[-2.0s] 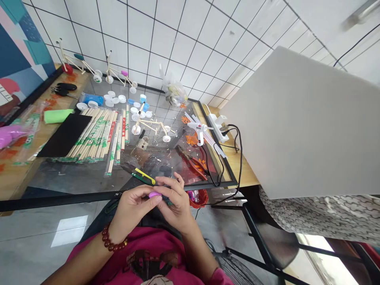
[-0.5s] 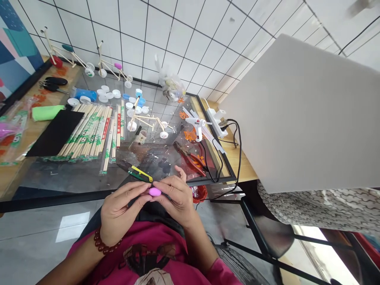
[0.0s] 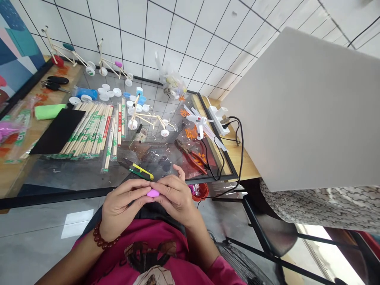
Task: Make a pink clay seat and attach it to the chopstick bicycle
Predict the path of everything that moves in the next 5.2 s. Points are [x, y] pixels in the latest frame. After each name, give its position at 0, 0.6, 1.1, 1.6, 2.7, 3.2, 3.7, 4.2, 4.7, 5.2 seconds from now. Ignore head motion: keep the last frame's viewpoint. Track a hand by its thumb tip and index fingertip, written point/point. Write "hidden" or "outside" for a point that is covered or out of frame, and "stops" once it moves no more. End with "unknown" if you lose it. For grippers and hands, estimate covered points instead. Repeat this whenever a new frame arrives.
small pink clay oval: [153, 193] [156, 186] [153, 189] [153, 191] [151, 191] [157, 112] [161, 77] [160, 74] [161, 76] [163, 78]
left hand: [148, 195]/[155, 189] [153, 196]/[152, 182] [156, 194]/[153, 181] [157, 194]/[157, 187] [158, 195]/[159, 188] [167, 114]/[163, 115] [154, 74]/[153, 73] [157, 76]/[157, 70] [157, 77]/[159, 72] [158, 78]/[159, 75]
right hand: [152, 195]/[149, 186] [153, 191]/[153, 182] [157, 188]/[152, 184] [161, 188]/[153, 188] [158, 190]/[151, 187] [162, 116]/[157, 106] [160, 81]/[159, 75] [158, 79]/[154, 73] [158, 82]/[154, 70] [160, 81]/[156, 74]

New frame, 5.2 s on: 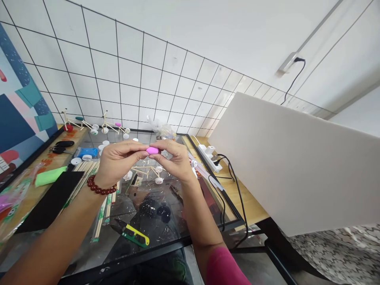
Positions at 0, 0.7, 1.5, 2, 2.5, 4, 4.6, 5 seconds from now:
left hand: [149, 152]/[150, 149] [152, 152]/[150, 144] [154, 151]/[152, 147] [152, 151]/[154, 151] [151, 149]/[153, 152] [158, 154]/[155, 149] stops

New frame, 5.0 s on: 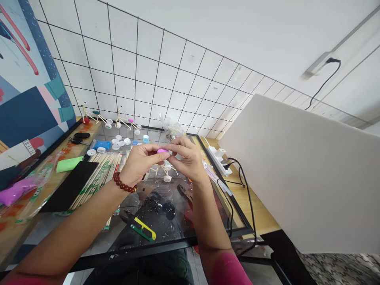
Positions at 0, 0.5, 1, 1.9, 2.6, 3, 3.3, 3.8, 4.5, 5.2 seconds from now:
small pink clay oval: [162, 150] [169, 147] [166, 147] [168, 147] [168, 151] [168, 150] [173, 154] [171, 169] [164, 177] [165, 178]
left hand: [172, 154]/[169, 151] [160, 137]/[161, 139] [169, 149]/[168, 147] [168, 154]/[168, 143] [165, 157]/[167, 151] [162, 153]/[166, 148] [171, 159]/[171, 149] [170, 175]/[171, 165] [165, 183]/[165, 173] [163, 184]/[166, 173]
right hand: [168, 152]/[161, 148] [167, 151]/[166, 144] [165, 151]/[165, 144] [168, 151]/[166, 143] [169, 154]/[165, 146] [168, 153]/[166, 148] [172, 157]/[174, 150] [171, 170]/[170, 166] [166, 179]/[164, 173] [167, 182]/[165, 171]

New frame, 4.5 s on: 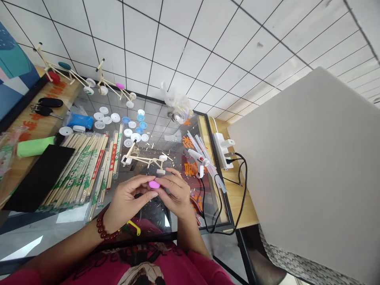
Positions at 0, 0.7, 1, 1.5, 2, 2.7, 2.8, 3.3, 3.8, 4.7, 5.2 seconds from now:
small pink clay oval: [154, 184] [154, 188] [151, 189] [151, 192] [149, 191] [156, 187] [155, 189] [156, 190] [157, 186] [149, 182] [149, 183]
left hand: [154, 191]/[156, 179] [151, 192]/[156, 183] [154, 193]/[156, 184] [155, 195]/[157, 190] [155, 193]/[157, 190] [149, 190]/[155, 182] [150, 190]/[156, 185] [151, 190]/[158, 186] [149, 189]/[152, 178] [151, 185]/[150, 178] [152, 185]/[151, 182]
right hand: [156, 187]/[153, 181] [155, 193]/[154, 182] [157, 191]/[152, 185] [157, 193]/[148, 188] [155, 193]/[147, 187] [155, 192]/[154, 180] [154, 194]/[153, 181] [156, 194]/[154, 181] [156, 192]/[157, 179] [153, 185]/[149, 181] [153, 186]/[148, 181]

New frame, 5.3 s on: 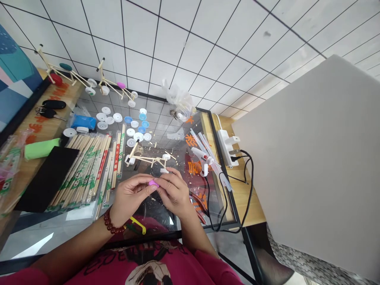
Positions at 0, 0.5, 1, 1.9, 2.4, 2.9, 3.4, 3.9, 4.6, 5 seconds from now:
left hand: [156, 185]/[156, 182] [158, 189]/[156, 175] [153, 185]/[156, 176] [154, 188]/[159, 182] [157, 194]/[159, 178] [158, 193]/[161, 185] [159, 191]/[161, 185] stops

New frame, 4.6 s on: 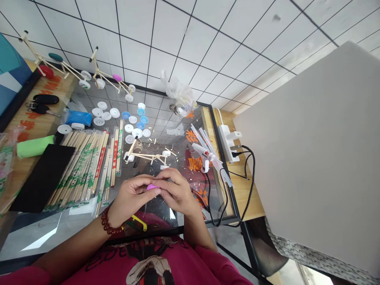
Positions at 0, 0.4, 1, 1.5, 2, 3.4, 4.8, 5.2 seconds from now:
small pink clay oval: [152, 187] [151, 186] [159, 181] [158, 185] [159, 186] [160, 186] [158, 180] [155, 182]
left hand: [160, 190]/[161, 185] [159, 187]/[160, 183] [153, 185]/[156, 175] [156, 189]/[159, 180] [154, 191]/[158, 182] [154, 187]/[159, 182] [157, 188]/[157, 172] [157, 186]/[157, 179]
right hand: [159, 189]/[150, 184] [158, 189]/[150, 184] [160, 187]/[159, 178] [160, 191]/[159, 180] [160, 191]/[160, 182] [160, 190]/[156, 182] [161, 183]/[159, 178] [159, 184]/[156, 180]

